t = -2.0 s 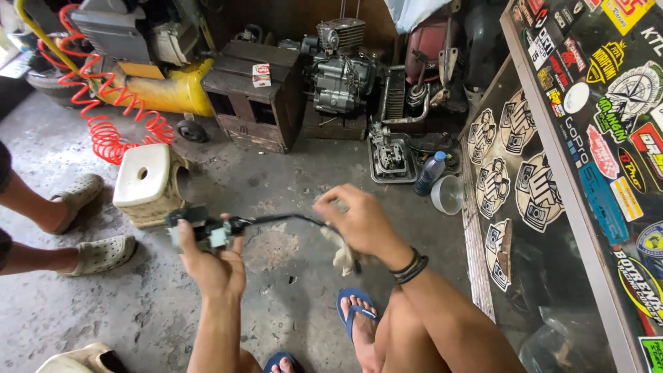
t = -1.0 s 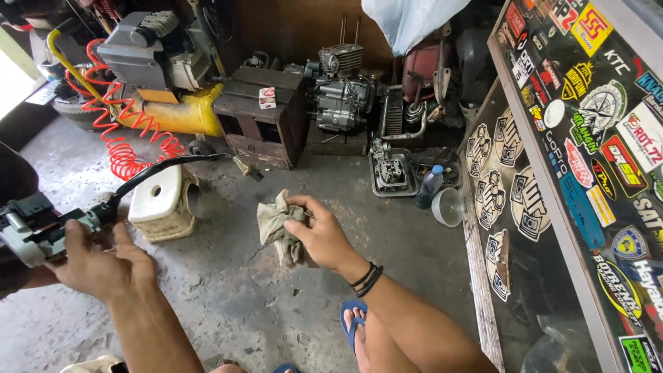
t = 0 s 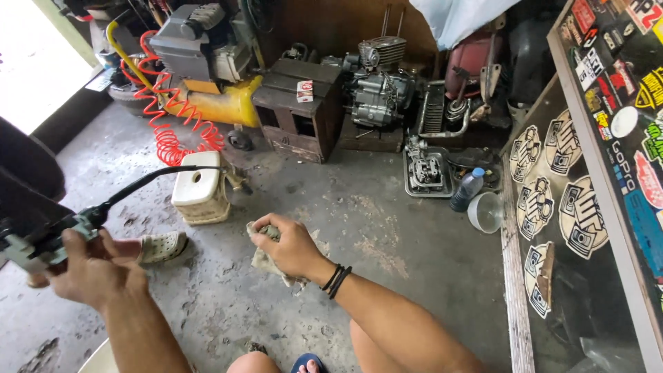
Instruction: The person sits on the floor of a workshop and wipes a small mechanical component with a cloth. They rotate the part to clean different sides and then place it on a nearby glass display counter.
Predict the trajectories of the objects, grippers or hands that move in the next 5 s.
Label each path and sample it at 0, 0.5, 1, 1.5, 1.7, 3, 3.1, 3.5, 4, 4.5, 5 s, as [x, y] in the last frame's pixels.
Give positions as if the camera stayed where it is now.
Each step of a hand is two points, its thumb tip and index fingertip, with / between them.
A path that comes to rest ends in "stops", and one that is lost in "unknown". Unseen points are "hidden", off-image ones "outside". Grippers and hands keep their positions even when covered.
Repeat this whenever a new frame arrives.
black and silver ignition switch with cable: [41, 245] [75, 256] [157, 253] [181, 245] [193, 239] [214, 234] [217, 233] [260, 230] [253, 232] [223, 234] [201, 241]
dirty beige cloth: [271, 249] [278, 230] [294, 238] [321, 270] [337, 258] [350, 230] [341, 222] [294, 235] [288, 232] [296, 244] [301, 242]
left hand: [73, 230]/[46, 239] [105, 246]/[79, 250] [176, 255]/[164, 257] [202, 246]/[183, 247] [215, 243]/[198, 241] [233, 245]/[216, 234] [236, 245]/[218, 231] [274, 250]/[257, 226] [271, 248]/[249, 227] [244, 246]/[219, 229] [221, 249]/[202, 241]
right hand: [254, 235]/[255, 233] [277, 218]/[275, 198] [305, 196]/[284, 206] [292, 254]/[291, 253] [310, 239]/[315, 244] [341, 215]/[338, 213] [343, 212]/[337, 206] [295, 245]/[287, 228] [286, 240]/[286, 222] [289, 244]/[302, 234] [299, 245]/[310, 236]

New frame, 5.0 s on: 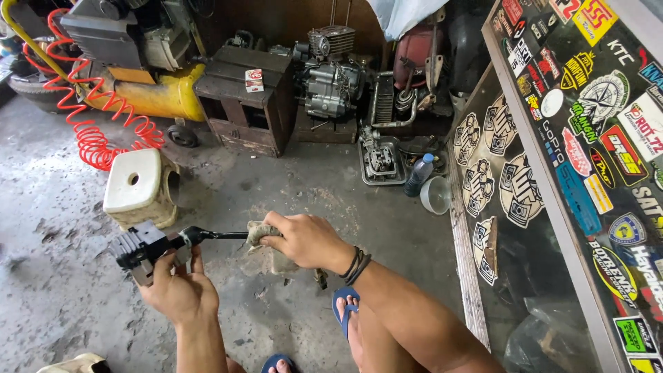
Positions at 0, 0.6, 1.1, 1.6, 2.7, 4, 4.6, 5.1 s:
black and silver ignition switch with cable: [147, 250] [122, 260] [162, 239] [143, 245] [211, 230] [274, 205] [271, 210] [288, 198]
dirty beige cloth: [265, 238] [288, 246] [260, 229] [278, 256] [258, 227] [272, 252] [266, 255] [231, 236]
left hand: [173, 256]/[148, 249] [149, 258]/[120, 267] [187, 250]/[144, 240] [169, 248]/[137, 244] [229, 241]/[203, 231] [255, 243]/[257, 239] [235, 234]/[246, 258] [226, 239]/[221, 234]
right hand: [264, 241]/[275, 231] [281, 236]/[293, 232] [260, 235]/[253, 223] [261, 243]/[263, 234] [253, 239]/[252, 221] [265, 235]/[259, 213] [259, 237]/[257, 217] [270, 218]/[283, 199]

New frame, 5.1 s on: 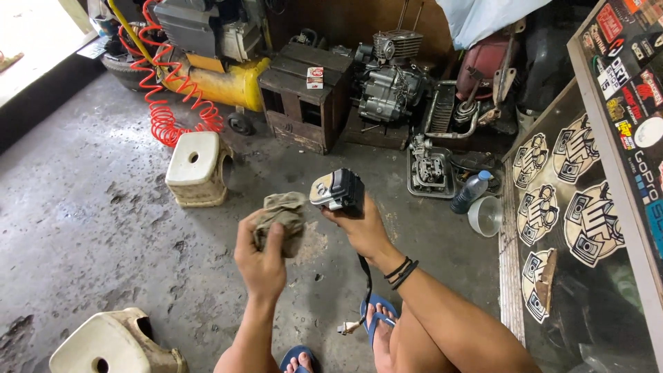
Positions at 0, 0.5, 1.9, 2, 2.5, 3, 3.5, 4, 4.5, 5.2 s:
black and silver ignition switch with cable: [340, 194] [324, 214] [347, 196] [346, 202] [336, 219] stops
dirty beige cloth: [282, 222] [297, 228] [296, 218] [301, 217] [305, 223] [307, 241] [307, 250] [291, 229] [299, 225] [305, 230]
left hand: [278, 224]/[273, 218] [317, 233]/[299, 211] [300, 222]/[285, 208] [304, 221]/[293, 210] [304, 223]/[304, 210] [304, 227]/[304, 215] [301, 226]/[294, 248] [294, 235]/[292, 221] [315, 234]/[304, 214] [321, 240]/[306, 221]
right hand: [319, 210]/[334, 194] [311, 231]/[315, 208] [335, 217]/[344, 189] [334, 224]/[345, 190] [333, 231]/[339, 210] [336, 223]/[337, 205] [339, 225]/[340, 205] [341, 226]/[342, 207] [339, 225]/[340, 208] [334, 228]/[338, 208]

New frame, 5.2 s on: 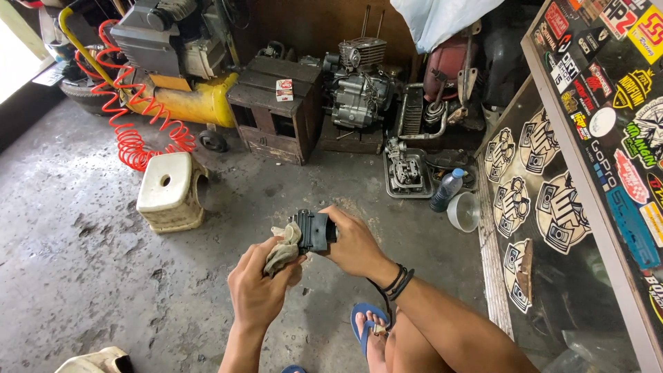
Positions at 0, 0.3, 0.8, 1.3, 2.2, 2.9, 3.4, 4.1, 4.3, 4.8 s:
black and silver ignition switch with cable: [313, 231] [315, 228] [311, 234] [309, 235] [313, 233] [320, 232] [306, 235] [297, 244] [315, 214] [334, 199]
dirty beige cloth: [282, 250] [287, 254] [285, 262] [283, 263] [290, 289] [290, 261] [292, 272] [282, 284] [287, 249] [299, 234]
left hand: [299, 258]/[282, 240] [296, 259]/[285, 245] [310, 257]/[284, 231] [311, 258]/[284, 240] [274, 264]/[283, 272] [287, 248]/[290, 230] [282, 256]/[279, 232] [254, 243]/[254, 234] [265, 242]/[264, 234] [270, 241]/[274, 229]
right hand: [313, 244]/[315, 222] [318, 240]/[320, 220] [313, 247]/[316, 227] [310, 249]/[319, 232] [318, 241]/[319, 223] [317, 248]/[322, 219] [302, 261]/[301, 223] [290, 273]/[282, 230] [300, 239]/[301, 212] [319, 218]/[321, 197]

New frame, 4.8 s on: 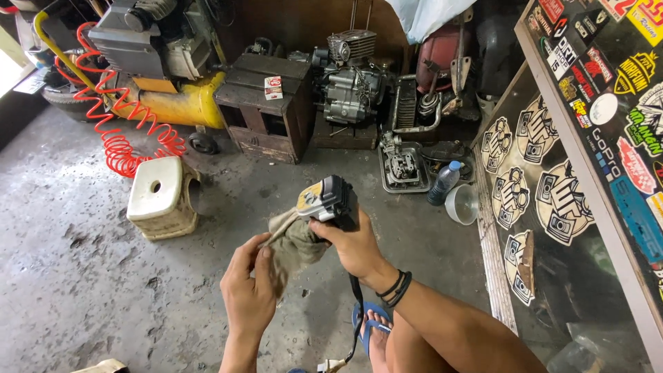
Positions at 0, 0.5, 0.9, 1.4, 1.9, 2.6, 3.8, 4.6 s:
black and silver ignition switch with cable: [328, 203] [328, 206] [326, 207] [319, 217] [313, 228] [315, 233] [260, 253] [266, 264]
dirty beige cloth: [293, 241] [291, 228] [290, 228] [284, 227] [278, 223] [287, 211] [323, 234] [276, 233]
left hand: [263, 251]/[267, 237] [277, 254]/[265, 235] [272, 255]/[260, 253] [286, 257]/[281, 247] [292, 269]/[274, 238] [345, 285]/[275, 226] [252, 271]/[260, 244] [278, 265]/[282, 243]
right hand: [313, 224]/[314, 201] [311, 226]/[314, 203] [310, 226]/[314, 203] [305, 237]/[315, 206] [300, 247]/[312, 218] [313, 235]/[317, 210] [341, 267]/[332, 253] [299, 256]/[284, 233]

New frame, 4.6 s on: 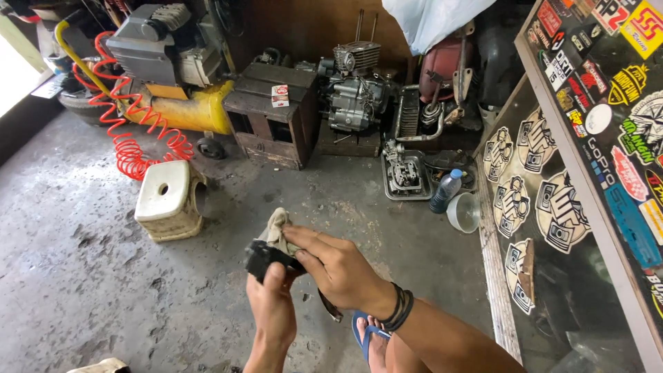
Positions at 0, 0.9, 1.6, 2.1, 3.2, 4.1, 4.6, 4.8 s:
black and silver ignition switch with cable: [268, 261] [256, 253] [258, 252] [282, 259] [295, 267] [316, 259] [336, 247] [322, 243]
dirty beige cloth: [279, 230] [283, 244] [285, 253] [305, 247] [323, 244] [328, 233] [348, 213] [342, 215]
left hand: [280, 262]/[284, 241] [270, 258]/[273, 232] [273, 258]/[275, 244] [290, 269]/[285, 237] [303, 293]/[283, 239] [310, 260]/[300, 220] [335, 254]/[328, 225] [321, 237]/[314, 222]
right hand: [300, 253]/[286, 231] [303, 258]/[283, 242] [300, 263]/[278, 244] [315, 242]/[299, 234] [310, 229]/[308, 230] [320, 242]/[313, 228] [342, 212]/[335, 220] [337, 214]/[328, 213]

